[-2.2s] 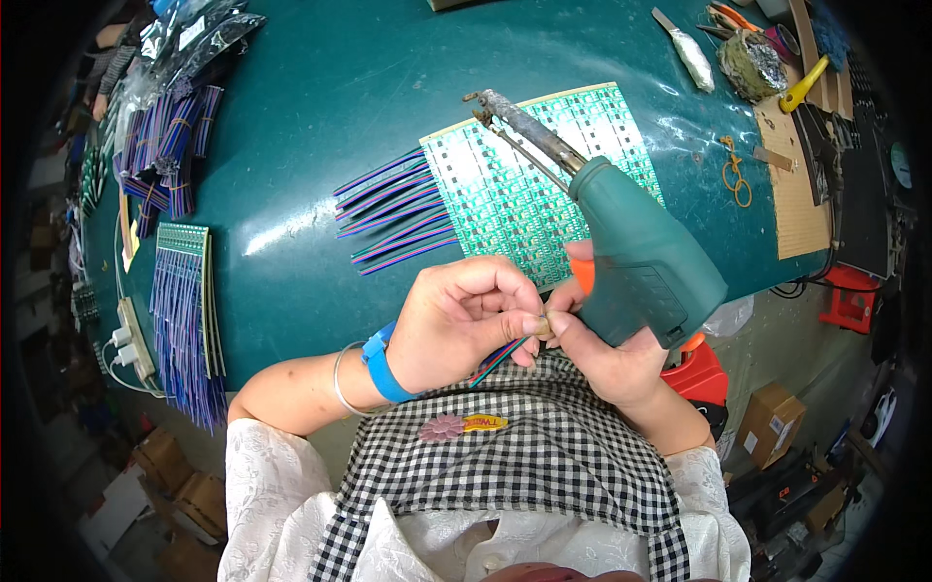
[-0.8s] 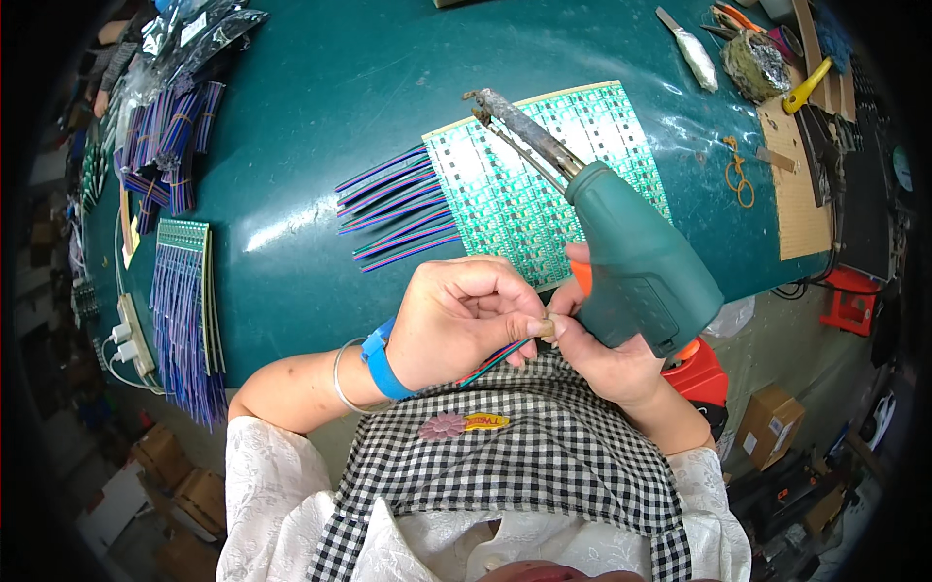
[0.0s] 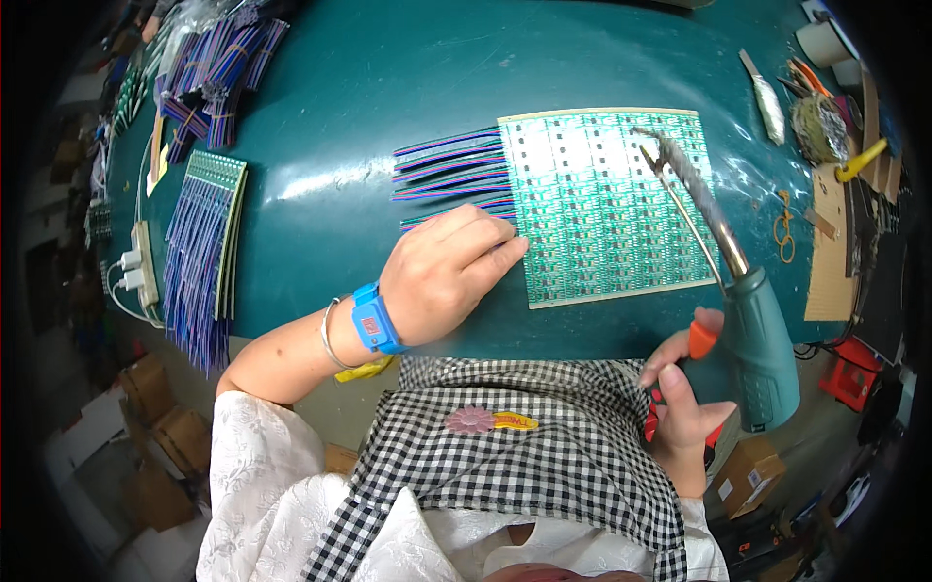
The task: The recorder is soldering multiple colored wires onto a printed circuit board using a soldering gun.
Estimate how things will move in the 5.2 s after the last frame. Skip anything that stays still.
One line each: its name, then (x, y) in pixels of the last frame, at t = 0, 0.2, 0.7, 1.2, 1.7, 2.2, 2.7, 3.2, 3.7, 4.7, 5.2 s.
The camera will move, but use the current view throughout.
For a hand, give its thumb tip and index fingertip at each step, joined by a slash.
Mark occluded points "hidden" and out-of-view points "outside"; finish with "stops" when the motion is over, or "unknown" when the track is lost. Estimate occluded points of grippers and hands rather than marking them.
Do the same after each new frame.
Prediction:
green soldering gun: (750, 306) (721, 337) (685, 348) (679, 343) (697, 339) (696, 338) (685, 343) (686, 343) (694, 337) (685, 342) (694, 337)
right hand: (664, 363)/(701, 299) (658, 401)/(683, 336) (634, 419)/(654, 354) (626, 410)/(646, 364) (642, 409)/(661, 355) (639, 410)/(656, 354) (635, 412)/(652, 362) (638, 408)/(652, 373) (644, 417)/(655, 358) stops

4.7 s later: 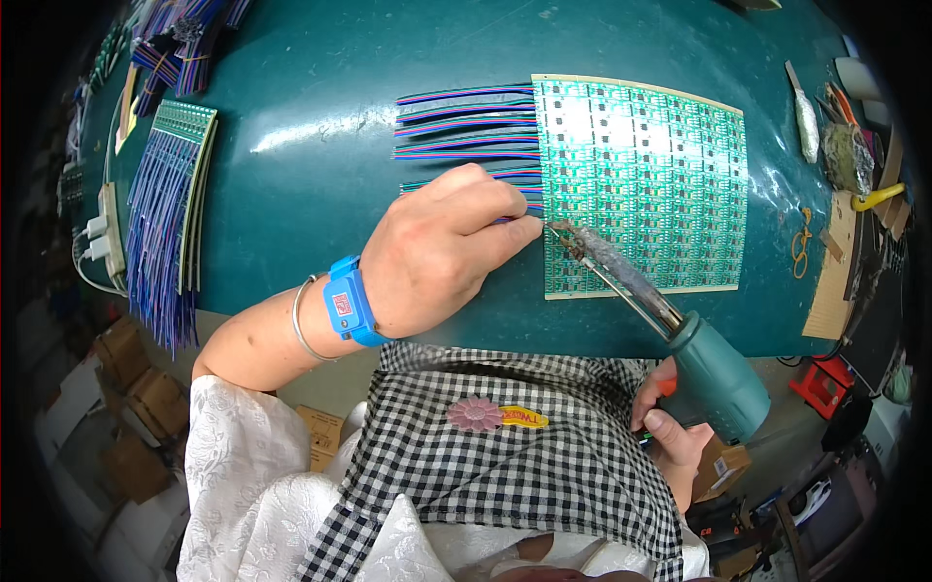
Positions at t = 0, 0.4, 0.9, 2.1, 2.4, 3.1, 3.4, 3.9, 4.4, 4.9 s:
green soldering gun: (698, 346) (709, 344) (698, 346) (708, 347) (699, 347) (790, 344) (873, 366) (869, 308) (827, 262) (824, 273)
colored ribbon wire: (532, 214) (530, 214) (531, 213) hidden hidden hidden hidden (493, 219) stops
left hand: (490, 242)/(529, 224) (488, 243)/(529, 227) (495, 242)/(528, 224) (488, 266)/(525, 228) (482, 268)/(526, 230) (482, 267)/(522, 229) (493, 256)/(535, 230) (468, 230)/(469, 221) (498, 276)/(535, 207) (332, 145)/(313, 93)
right hand: (647, 413)/(663, 359) (654, 416)/(666, 359) (644, 412)/(660, 374) (652, 420)/(667, 366) (651, 412)/(665, 366) (727, 412)/(741, 340) (828, 396)/(849, 339) (824, 327)/(839, 282) (775, 314)/(785, 241) (770, 317)/(781, 250)

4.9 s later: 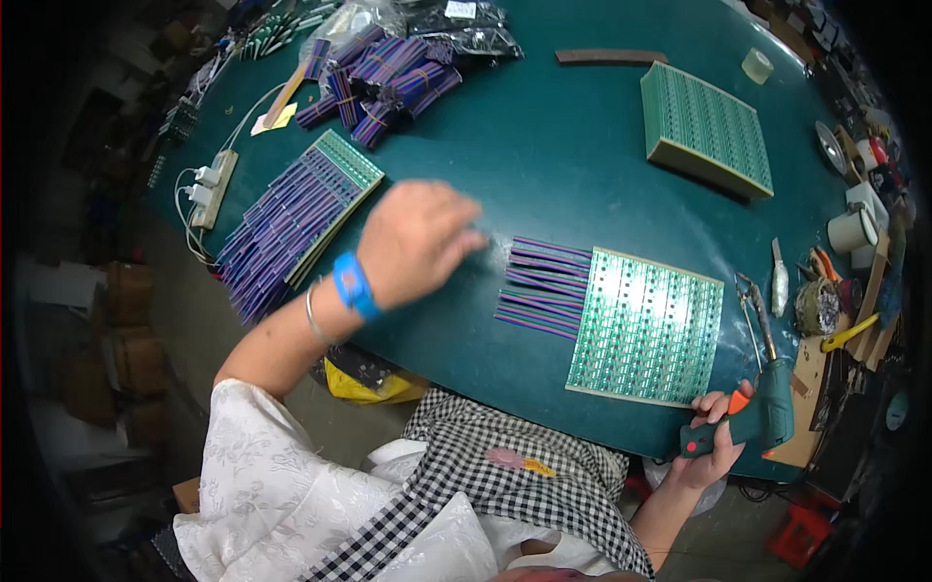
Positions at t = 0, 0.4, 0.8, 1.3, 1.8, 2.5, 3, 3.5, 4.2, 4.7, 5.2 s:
green soldering gun: (773, 387) (758, 377) (758, 386) (789, 392) (781, 379) (783, 384) (776, 422) (705, 405) (728, 395) (741, 390) (794, 397)
bundle of colored ribbon wires: hidden hidden (675, 266) (697, 403) (694, 401) (698, 411) (691, 378) (687, 372) (684, 412) (698, 407) (669, 286)
tan rubber band: hidden hidden hidden (667, 393) (665, 399) (671, 404) (663, 369) hidden hidden hidden hidden
left hand: (470, 244)/(473, 207) (400, 82)/(407, 63) (590, 253)/(632, 219) (653, 441)/(694, 372) (655, 441)/(698, 372) (645, 454)/(703, 369) (652, 397)/(661, 358) (641, 383)/(670, 346) (638, 394)/(658, 366) (641, 394)/(653, 366) (616, 284)/(642, 260)
right hand: (725, 420)/(741, 377) (705, 405)/(727, 372) (700, 411)/(734, 366) (692, 419)/(756, 370) (697, 411)/(745, 370) (709, 431)/(746, 369) (679, 418)/(749, 395) (655, 387)/(691, 380) (686, 405)/(746, 415) (695, 397)/(757, 407) (754, 404)/(796, 417)

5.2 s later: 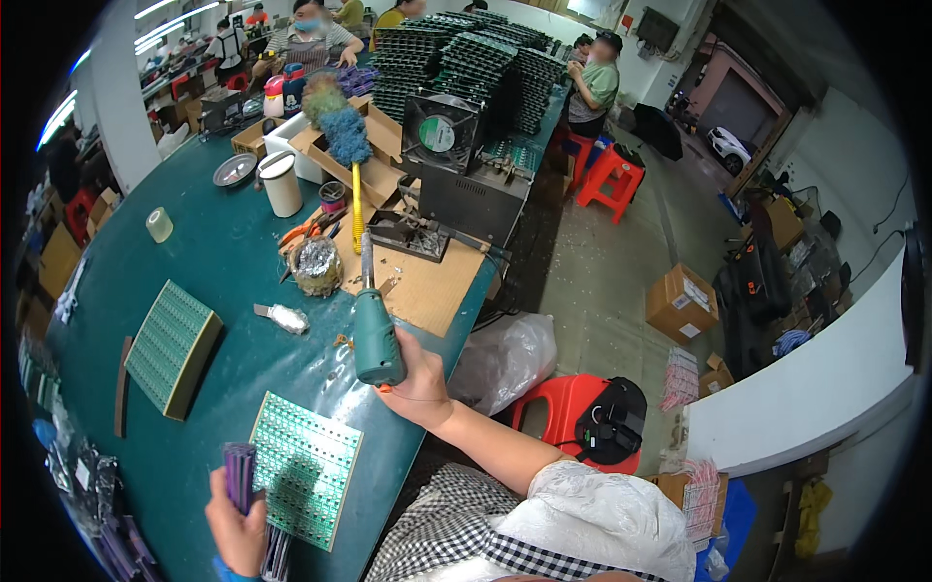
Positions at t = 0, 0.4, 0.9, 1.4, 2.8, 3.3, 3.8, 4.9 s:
green soldering gun: (373, 323) (361, 319) (351, 331) (373, 340) (366, 357) (369, 357) (372, 355) (301, 427)
bundle of colored ribbon wires: (240, 480) (186, 509) (195, 512) (211, 517) (189, 501) (195, 509) stops
left hand: (257, 497)/(240, 473) (190, 536)/(164, 494) (215, 529)/(169, 497) (219, 510)/(178, 478) (197, 516)/(190, 505) (206, 521)/(202, 516) (221, 527)/(216, 529) (229, 523)/(228, 521)
right hand: (376, 370)/(390, 323) (370, 366)/(379, 319) (370, 373)/(369, 326) (382, 384)/(383, 338) (374, 401)/(380, 352) (375, 400)/(381, 353) (384, 393)/(386, 352) (328, 488)/(303, 455)

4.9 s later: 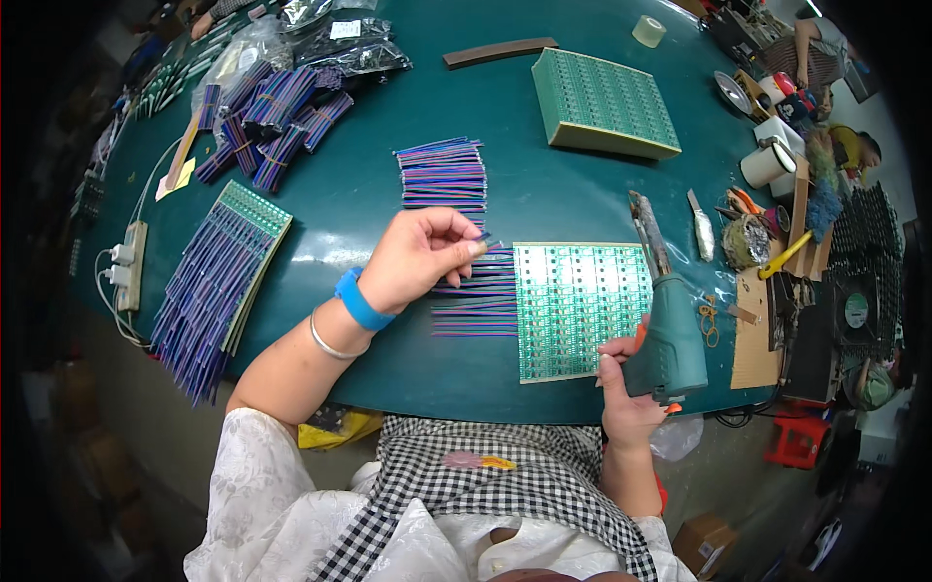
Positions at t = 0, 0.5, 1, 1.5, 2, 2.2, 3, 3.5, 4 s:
green soldering gun: (670, 314) (683, 345) (637, 429) (632, 422) stops
colored ribbon wire: (482, 240) (500, 259) (489, 341) stops
left hand: (480, 246)/(478, 242) (479, 267)/(491, 256) (478, 355)/(506, 345) stops
right hand: (603, 357)/(636, 323) (615, 396)/(654, 348) (615, 481)/(614, 429) (593, 474)/(607, 431) (598, 463)/(609, 438) stops

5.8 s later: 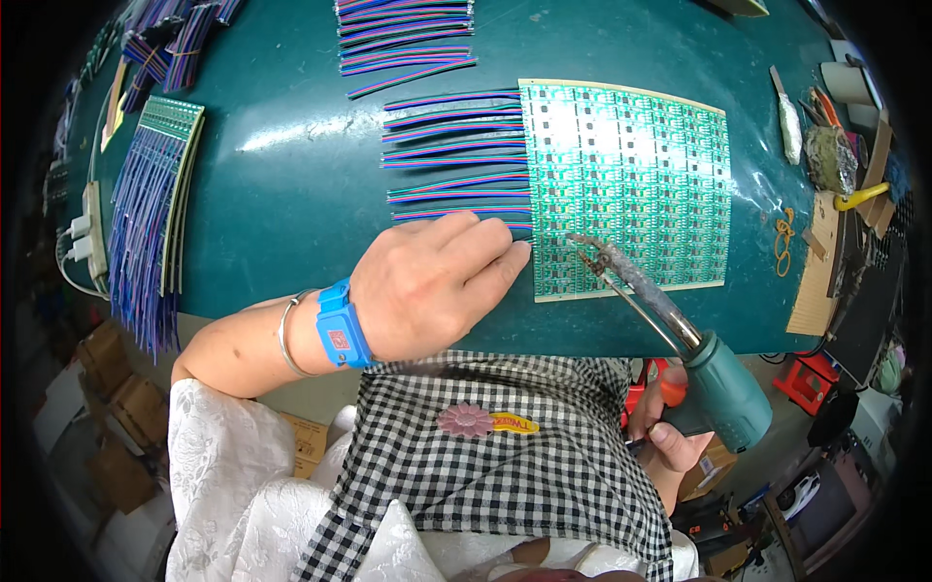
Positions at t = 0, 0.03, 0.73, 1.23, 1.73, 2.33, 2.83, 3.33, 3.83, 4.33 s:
green soldering gun: (712, 365) (713, 365) (735, 353) (713, 371) (676, 372) (677, 368) (688, 368) (672, 372) (681, 376) (694, 374)
colored ribbon wire: (412, 77) (412, 77) (448, 68) (501, 248) (493, 255) (497, 255) (498, 256) (499, 256) (514, 251) (518, 250)
left hand: (484, 274)/(517, 248) (484, 274)/(517, 248) (442, 65)/(427, 56) (490, 268)/(532, 253) (476, 275)/(518, 261) (483, 276)/(519, 262) (484, 277)/(515, 261) (482, 277)/(515, 259) (479, 284)/(519, 260) (474, 290)/(520, 258)
right hand: (652, 433)/(666, 362) (653, 433)/(667, 360) (677, 419)/(697, 348) (660, 432)/(680, 364) (626, 434)/(642, 377) (625, 427)/(637, 393) (631, 429)/(646, 380) (620, 426)/(639, 398) (628, 434)/(639, 389) (637, 429)/(653, 394)

